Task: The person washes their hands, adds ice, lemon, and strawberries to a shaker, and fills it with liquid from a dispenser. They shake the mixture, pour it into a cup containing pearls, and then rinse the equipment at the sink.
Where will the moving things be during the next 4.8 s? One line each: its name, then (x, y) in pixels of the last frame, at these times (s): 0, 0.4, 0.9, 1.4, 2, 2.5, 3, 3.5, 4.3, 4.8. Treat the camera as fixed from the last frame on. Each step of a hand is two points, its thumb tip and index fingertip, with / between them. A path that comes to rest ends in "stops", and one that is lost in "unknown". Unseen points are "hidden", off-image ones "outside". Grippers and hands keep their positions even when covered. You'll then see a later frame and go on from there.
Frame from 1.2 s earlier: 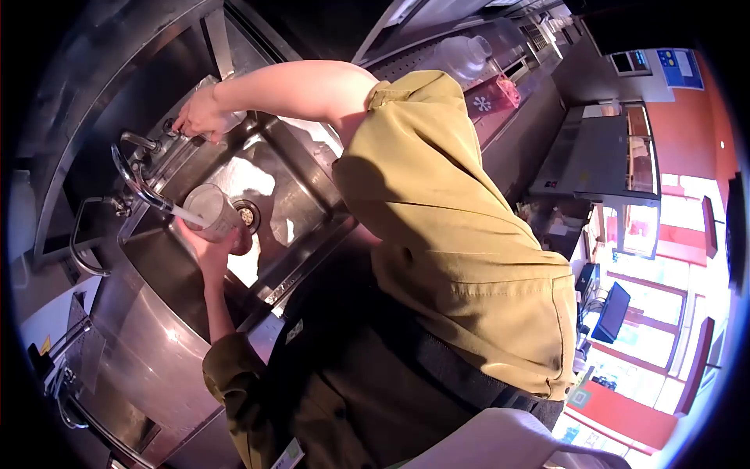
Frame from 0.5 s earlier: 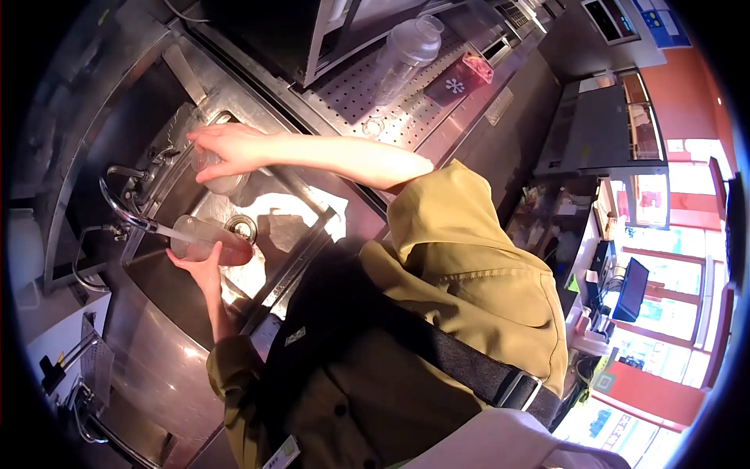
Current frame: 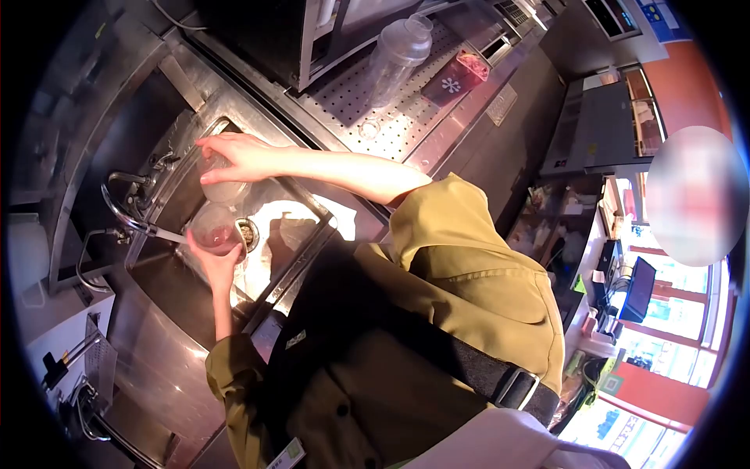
clear plastic shaker cup: (216, 230) (215, 269) (190, 326) (179, 336) (179, 335) (184, 335) (199, 283) (235, 263) (330, 87) (330, 78)
clear domed shaker lid: (223, 178) (216, 193) (216, 230) (216, 250) (221, 253) (234, 248) (234, 242) (256, 214) (335, 60) (343, 45)
small clear shaker cap: (369, 130) (369, 130) (369, 130) (369, 130) (369, 130) (369, 130) (369, 130) (369, 130) (375, 126) (297, 161)
left hand: (231, 243)/(183, 235) (186, 275)/(197, 258) (191, 322)/(198, 291) (188, 328)/(191, 296) (184, 326)/(191, 294) (187, 328)/(194, 297) (173, 300)/(180, 288) (213, 264)/(212, 265) (310, 97)/(346, 97) (257, 182)/(264, 176)
right hand: (207, 186)/(201, 148) (203, 175)/(211, 167) (226, 211)/(223, 223) (225, 237)/(216, 244) (225, 244)/(228, 227) (246, 257)/(238, 247) (233, 236)/(238, 227) (264, 214)/(260, 187) (371, 137)/(372, 117) (295, 153)/(291, 149)

